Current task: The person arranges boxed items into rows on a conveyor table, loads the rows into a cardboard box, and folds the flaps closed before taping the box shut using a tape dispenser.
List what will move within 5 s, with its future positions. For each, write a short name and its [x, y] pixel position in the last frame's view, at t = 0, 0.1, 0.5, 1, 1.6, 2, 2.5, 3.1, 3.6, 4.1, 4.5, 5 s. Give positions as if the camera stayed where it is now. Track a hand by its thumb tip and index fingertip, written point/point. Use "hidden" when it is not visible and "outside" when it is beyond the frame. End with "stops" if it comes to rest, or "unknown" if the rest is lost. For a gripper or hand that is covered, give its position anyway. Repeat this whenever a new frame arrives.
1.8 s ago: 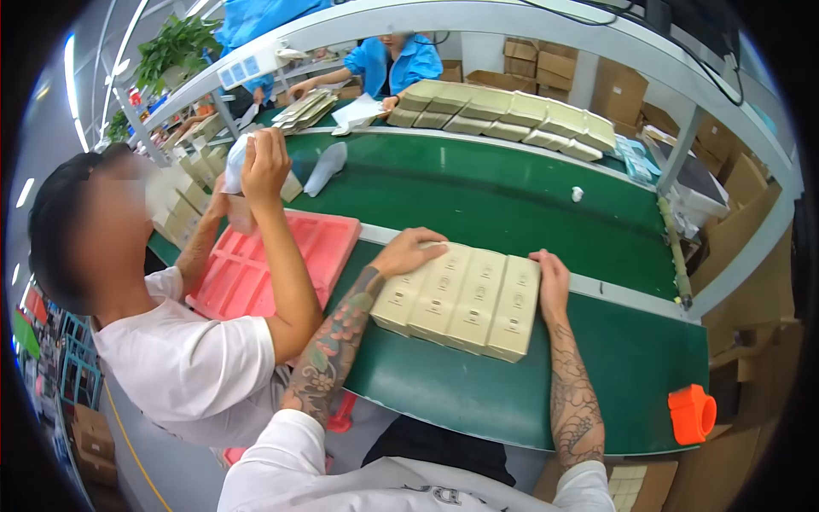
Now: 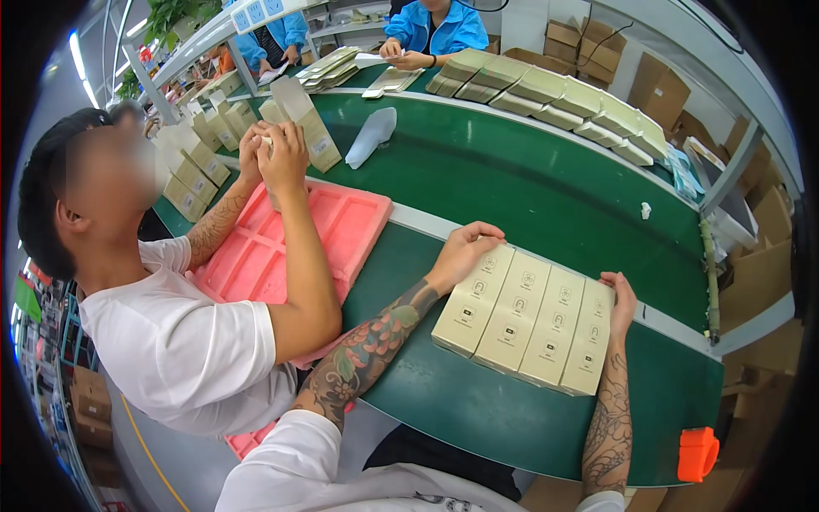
item in pale blue wrapper: [372, 136] [372, 136] [372, 136] [372, 136] [372, 136] [372, 136] [372, 136] [372, 136] [423, 138] [433, 132] [514, 137] [680, 349]
left hand: [496, 239]/[500, 236] [497, 239]/[502, 237] [497, 239]/[502, 238] [495, 239]/[500, 237] [495, 239]/[501, 236] [494, 240]/[499, 236] [496, 239]/[501, 235] [495, 239]/[500, 236] [448, 173]/[431, 150] [422, 161]/[410, 144] [478, 154]/[495, 156] [523, 320]/[551, 335]
right hand: [620, 273]/[602, 276] [620, 273]/[602, 277] [619, 273]/[602, 277] [618, 273]/[601, 276] [618, 274]/[602, 277] [618, 274]/[602, 276] [617, 274]/[601, 277] [617, 274]/[601, 277] [626, 276]/[608, 273] [628, 274]/[615, 271] [646, 248]/[642, 227] [560, 348]/[573, 248]

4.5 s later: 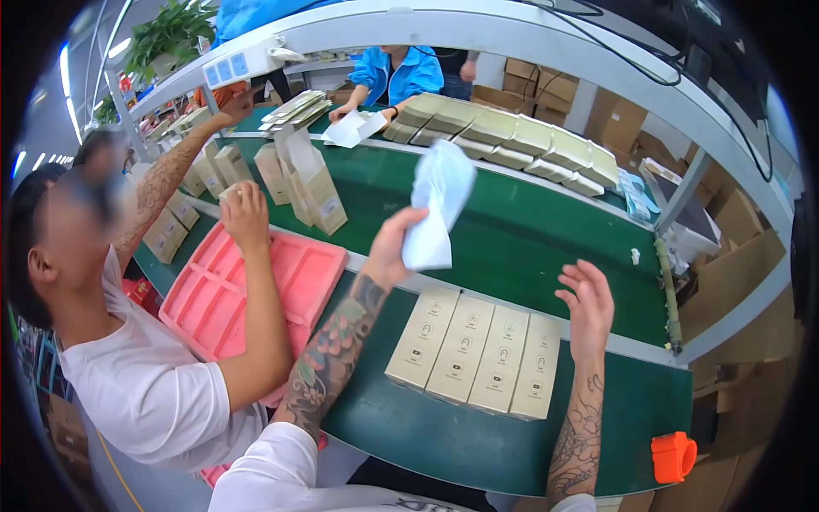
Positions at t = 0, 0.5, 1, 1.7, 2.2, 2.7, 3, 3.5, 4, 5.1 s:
cream product box: hidden hidden [405, 321] [395, 315] [402, 362] [402, 362] [402, 362] [394, 351] [427, 360] [427, 360]
item in pale blue wrapper: [438, 202] [541, 398] [551, 415] [585, 400] [410, 303] [315, 268] [295, 292] stops
left hand: [419, 208]/[437, 208] [451, 358]/[486, 369] [470, 388]/[488, 363] [417, 309]/[395, 269] [390, 321]/[388, 287] [318, 287]/[300, 273] [377, 291]/[362, 254] [425, 340]/[411, 303] [456, 356]/[445, 318] [307, 217]/[287, 195]
right hand: [581, 282]/[578, 262] [490, 380]/[493, 295] [514, 396]/[513, 320] [537, 339]/[554, 283] [452, 356]/[479, 285] [536, 330]/[550, 288] [444, 405]/[463, 344] [437, 403]/[455, 347] [610, 303]/[602, 301] [597, 312]/[589, 317]

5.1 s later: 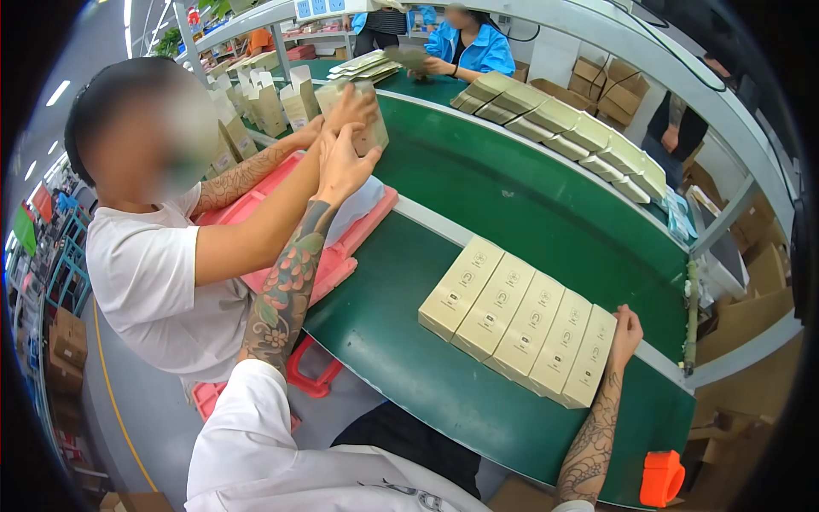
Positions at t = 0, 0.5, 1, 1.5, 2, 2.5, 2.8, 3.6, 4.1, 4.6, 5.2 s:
cream product box: [366, 123] [432, 251] [432, 269] [433, 275] [455, 288] stops
cream product box: [335, 105] [420, 221] [411, 236] [407, 252] [422, 272] stops
left hand: [377, 150]/[361, 126] [433, 276]/[437, 255] [423, 273]/[406, 238] [429, 285]/[418, 250] [432, 204]/[413, 162] [465, 257]/[466, 234] [464, 256]/[466, 234] stops
right hand: [626, 305]/[617, 310] [625, 305]/[617, 309] [625, 307]/[617, 310] [632, 303]/[623, 302] [642, 310]/[630, 312] [640, 313]/[630, 313] [640, 314]/[630, 314] [645, 314]/[634, 317] [646, 317]/[635, 319] stops

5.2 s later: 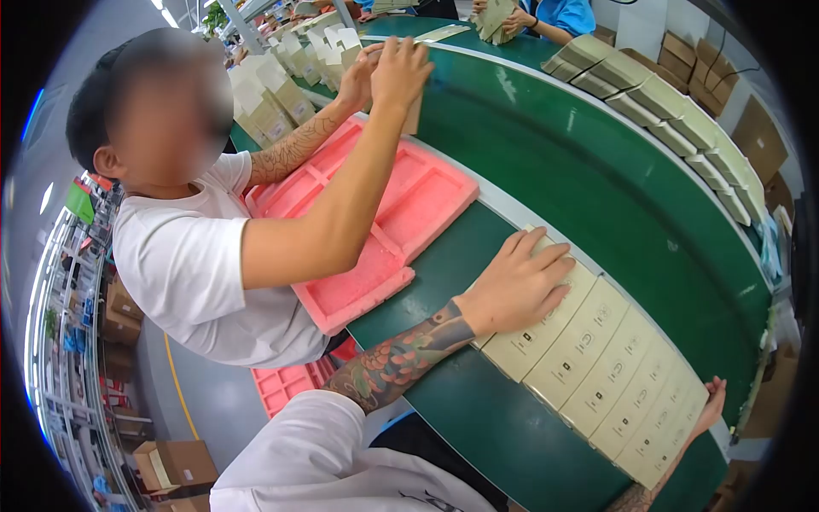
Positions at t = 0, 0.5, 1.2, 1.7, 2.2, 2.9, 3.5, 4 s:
cream product box: [674, 440] [674, 440] [674, 440] [676, 452] [679, 458] [670, 467] [691, 469] [691, 469]
cream product box: [655, 425] [655, 425] [655, 425] [661, 430] [665, 434] [655, 453] [679, 451] [679, 451]
cream product box: [632, 403] [632, 403] [632, 403] [639, 402] [642, 401] [646, 413] [664, 430] [664, 430]
cream product box: [607, 376] [607, 376] [607, 376] [618, 399] [634, 416] [600, 463] [586, 492] [586, 492]
cream product box: hidden [457, 266] [482, 259] [481, 270] [488, 268] [482, 354] [480, 362] [480, 362]
left hand: [562, 289]/[571, 262] [558, 285]/[570, 259] [502, 250]/[482, 208] [503, 251]/[478, 207] [503, 251]/[488, 204] [560, 315]/[532, 267] [558, 312]/[540, 268] [553, 302]/[541, 266]
right hand: [726, 383]/[717, 378] [725, 382]/[716, 375] [694, 411]/[720, 379] [571, 432]/[620, 379] [583, 442]/[633, 394] [670, 452]/[697, 410] [726, 423]/[719, 413] [726, 422]/[718, 414]

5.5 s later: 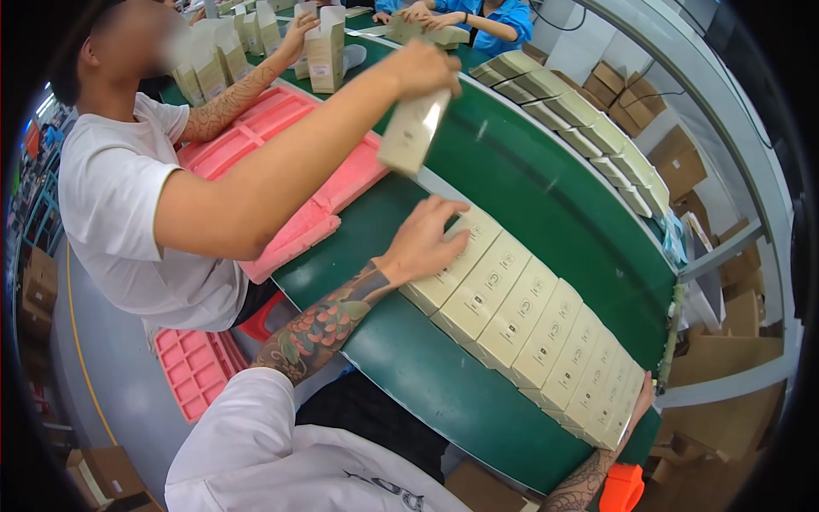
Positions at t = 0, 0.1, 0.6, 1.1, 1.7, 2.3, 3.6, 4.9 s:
cream product box: [623, 407] [623, 407] [623, 407] [623, 407] [623, 407] [623, 407] [623, 407] [664, 439]
cream product box: [605, 394] [605, 394] [605, 394] [605, 394] [605, 394] [605, 394] [605, 394] [647, 422]
cream product box: [578, 374] [578, 374] [578, 374] [578, 374] [578, 374] [578, 374] [578, 374] [623, 399]
cream product box: [549, 340] [549, 340] [549, 340] [549, 340] [549, 340] [549, 340] [549, 340] [631, 415]
cream product box: [517, 316] [517, 316] [517, 316] [517, 316] [517, 316] [517, 316] [517, 316] [582, 358]
cream product box: [484, 288] [484, 288] [484, 288] [484, 288] [484, 288] [484, 288] [484, 288] [550, 326]
cream product box: [450, 261] [450, 261] [450, 261] [450, 261] [450, 261] [450, 261] [450, 261] [514, 293]
cream product box: [429, 250] [429, 250] [429, 250] [429, 250] [429, 250] [429, 250] [429, 250] [486, 270]
cream product box: [415, 131] [415, 131] [430, 218] [420, 232] [420, 234] [420, 234] [420, 234] [426, 211]
cream product box: hidden hidden hidden hidden hidden hidden [409, 153] [398, 181]
left hand: [464, 232]/[461, 211] [463, 224]/[470, 208] [424, 228]/[418, 199] [421, 242]/[415, 217] [378, 154]/[337, 113] [446, 230]/[450, 200] [458, 242]/[462, 215] [399, 251]/[382, 181]
right hand: [646, 373]/[633, 369] [646, 374]/[634, 369] [649, 373]/[636, 370] [650, 372]/[635, 370] [649, 374]/[636, 371] [649, 373]/[635, 371] [645, 374]/[636, 370] [632, 424]/[656, 422]

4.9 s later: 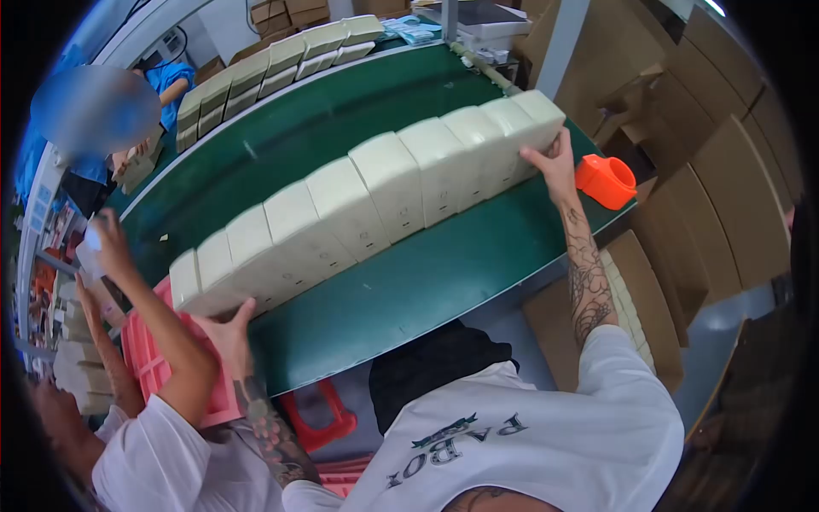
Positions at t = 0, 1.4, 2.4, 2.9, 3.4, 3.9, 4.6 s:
cream product box: [537, 128] [721, 448] [654, 416] [642, 406] [630, 400] [623, 407] hidden
cream product box: [513, 138] [719, 435] [639, 404] [629, 395] [621, 391] [615, 396] hidden
cream product box: [480, 154] [717, 420] [626, 387] [619, 382] [613, 379] [606, 385] hidden
cream product box: [438, 170] [714, 401] [615, 367] [608, 367] [604, 367] [598, 371] hidden
cream product box: [390, 188] [709, 377] [608, 346] [600, 349] [596, 353] [590, 357] hidden
cream product box: [346, 209] [698, 347] [604, 326] [595, 332] [590, 339] [601, 338] hidden
cream product box: [302, 230] [689, 312] [598, 310] [589, 317] [584, 324] [594, 324] hidden
cream product box: [260, 253] [687, 283] [595, 293] [585, 303] [580, 308] [589, 309] hidden
cream product box: [223, 271] [689, 262] [592, 282] [582, 290] [576, 292] [584, 294] hidden
cream product box: [191, 285] [710, 255] [594, 274] [583, 279] [576, 279] [581, 280] hidden
left hand: [250, 302]/[201, 290] [652, 202]/[644, 196] [552, 271]/[553, 281] [544, 278]/[546, 288] [551, 280]/[553, 290] [578, 281]/[578, 289] [381, 254]/[364, 230]
right hand: [519, 151]/[538, 125] [691, 441]/[700, 443] [644, 409]/[656, 414] [629, 405]/[638, 408] [616, 402]/[625, 404] [597, 398]/[595, 406] [525, 247]/[520, 252]

